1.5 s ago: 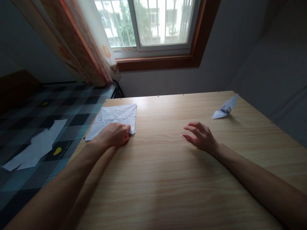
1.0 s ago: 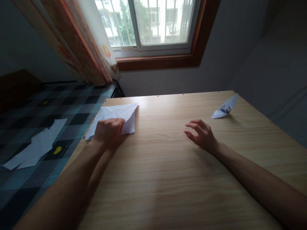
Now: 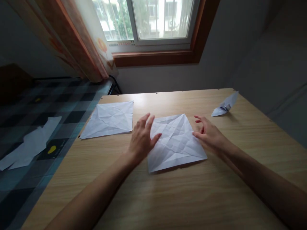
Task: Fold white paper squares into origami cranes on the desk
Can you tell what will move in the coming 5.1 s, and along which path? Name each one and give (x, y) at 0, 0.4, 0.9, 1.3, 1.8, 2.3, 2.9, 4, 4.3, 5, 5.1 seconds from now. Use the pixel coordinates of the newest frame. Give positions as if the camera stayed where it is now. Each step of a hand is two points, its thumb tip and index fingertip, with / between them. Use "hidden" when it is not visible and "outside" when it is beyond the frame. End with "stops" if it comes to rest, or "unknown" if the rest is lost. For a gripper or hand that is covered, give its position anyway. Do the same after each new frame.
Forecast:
creased white paper square: (176, 142) (174, 144) (173, 144) (173, 144) (173, 143) (172, 142) (172, 137) (168, 135) (169, 135) (165, 136) (165, 136)
left hand: (160, 134)/(154, 118) (172, 156)/(170, 131) (164, 158)/(159, 131) (158, 158)/(154, 132) (157, 185)/(165, 145) (156, 173)/(166, 148) (150, 150)/(158, 144) (164, 158)/(167, 138) (162, 157)/(164, 137) (156, 150)/(154, 135) (156, 150)/(155, 135)
right hand: (192, 132)/(193, 117) (168, 155)/(166, 127) (178, 150)/(177, 125) (190, 147)/(188, 125) (196, 181)/(181, 142) (196, 167)/(183, 147) (199, 153)/(192, 139) (169, 151)/(168, 129) (179, 152)/(177, 128) (186, 151)/(182, 148) (187, 151)/(182, 152)

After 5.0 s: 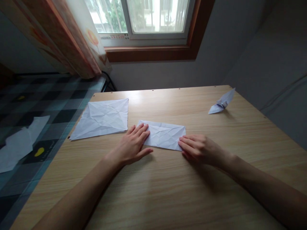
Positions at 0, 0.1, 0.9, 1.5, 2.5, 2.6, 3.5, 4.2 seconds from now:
creased white paper square: (162, 135) (162, 135) (157, 136) (157, 135) (158, 134) (158, 135) (156, 133) (154, 132)
left hand: (153, 150)/(150, 134) (153, 149)/(151, 134) (158, 151)/(159, 151) (157, 148)/(158, 148) (152, 134)/(145, 128) (146, 132)/(133, 122) (157, 142)/(153, 149) (163, 152)/(168, 137)
right hand: (184, 150)/(179, 147) (184, 150)/(179, 151) (177, 156)/(170, 145) (180, 142)/(176, 142) (178, 146)/(170, 144) (179, 145)/(171, 145) (179, 136)/(178, 135) (176, 133)/(176, 133)

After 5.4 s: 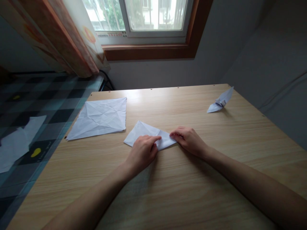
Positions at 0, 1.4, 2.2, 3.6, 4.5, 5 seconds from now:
creased white paper square: (150, 135) (151, 138) (152, 137) (160, 135) stops
left hand: (154, 145)/(162, 140) (158, 147)/(164, 135) (158, 148)/(159, 131) (152, 136)/(145, 137) (155, 145)/(157, 140) (155, 147)/(164, 136)
right hand: (173, 136)/(170, 138) (171, 170)/(168, 145) (182, 145)/(180, 147) (177, 148)/(169, 148) (176, 135)/(172, 131) (170, 134)/(167, 128)

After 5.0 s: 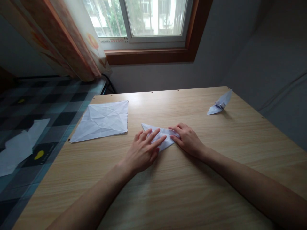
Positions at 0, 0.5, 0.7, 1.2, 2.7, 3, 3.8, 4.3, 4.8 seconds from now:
creased white paper square: (161, 137) (162, 138) (165, 136) (163, 133) (161, 135) (161, 135) (160, 135) (152, 119) (165, 131)
left hand: (157, 149)/(165, 138) (162, 154)/(164, 134) (160, 148)/(160, 141) (158, 144)/(156, 147) (168, 159)/(170, 140) (168, 159)/(169, 140) (160, 149)/(165, 142) (144, 128)/(142, 125) (156, 134)/(151, 130)
right hand: (172, 136)/(168, 130) (178, 139)/(173, 129) (181, 139)/(178, 141) (182, 140)/(184, 144) (185, 136)/(191, 137) (184, 136)/(181, 134) (180, 143)/(178, 144) (183, 134)/(194, 109) (165, 134)/(164, 134)

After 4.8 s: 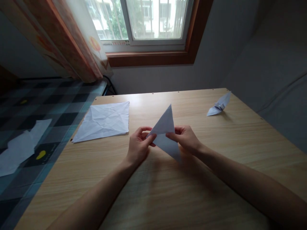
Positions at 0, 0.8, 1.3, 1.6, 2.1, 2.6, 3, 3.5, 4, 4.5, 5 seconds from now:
creased white paper square: (166, 131) (171, 131) (167, 132) (164, 134) (164, 134) (170, 134) (169, 134) (169, 137) (165, 138) stops
left hand: (157, 134)/(152, 130) (152, 133)/(148, 124) (177, 147)/(163, 119) (176, 148)/(163, 119) (176, 148)/(163, 118) (178, 153)/(166, 122) (168, 144)/(163, 122) (172, 147)/(164, 120) (158, 136)/(161, 124) (150, 136)/(161, 128) (155, 141)/(158, 136)
right hand: (166, 134)/(165, 135) (171, 129)/(171, 129) (166, 136)/(169, 133) (164, 140)/(167, 128) (165, 140)/(165, 126) (169, 133)/(172, 128) (172, 132)/(172, 131) (167, 133)/(169, 132) (171, 134)/(167, 129) (177, 133)/(166, 130) (172, 142)/(168, 138)

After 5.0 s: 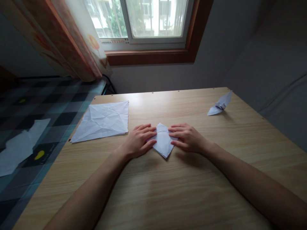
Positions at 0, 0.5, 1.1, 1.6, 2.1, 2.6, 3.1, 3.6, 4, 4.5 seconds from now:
left hand: (155, 142)/(158, 136) (163, 148)/(164, 130) (163, 158)/(162, 128) (163, 151)/(162, 130) (162, 153)/(160, 129) (162, 155)/(159, 129) (163, 153)/(161, 143) (158, 148)/(159, 149) (159, 144)/(157, 147) (160, 135)/(156, 139)
right hand: (172, 143)/(168, 138) (170, 144)/(162, 137) (170, 165)/(166, 136) (170, 150)/(165, 136) (169, 156)/(169, 135) (172, 147)/(172, 133) (177, 145)/(168, 139) (175, 144)/(174, 144) (175, 142)/(178, 145) (174, 137)/(177, 142)

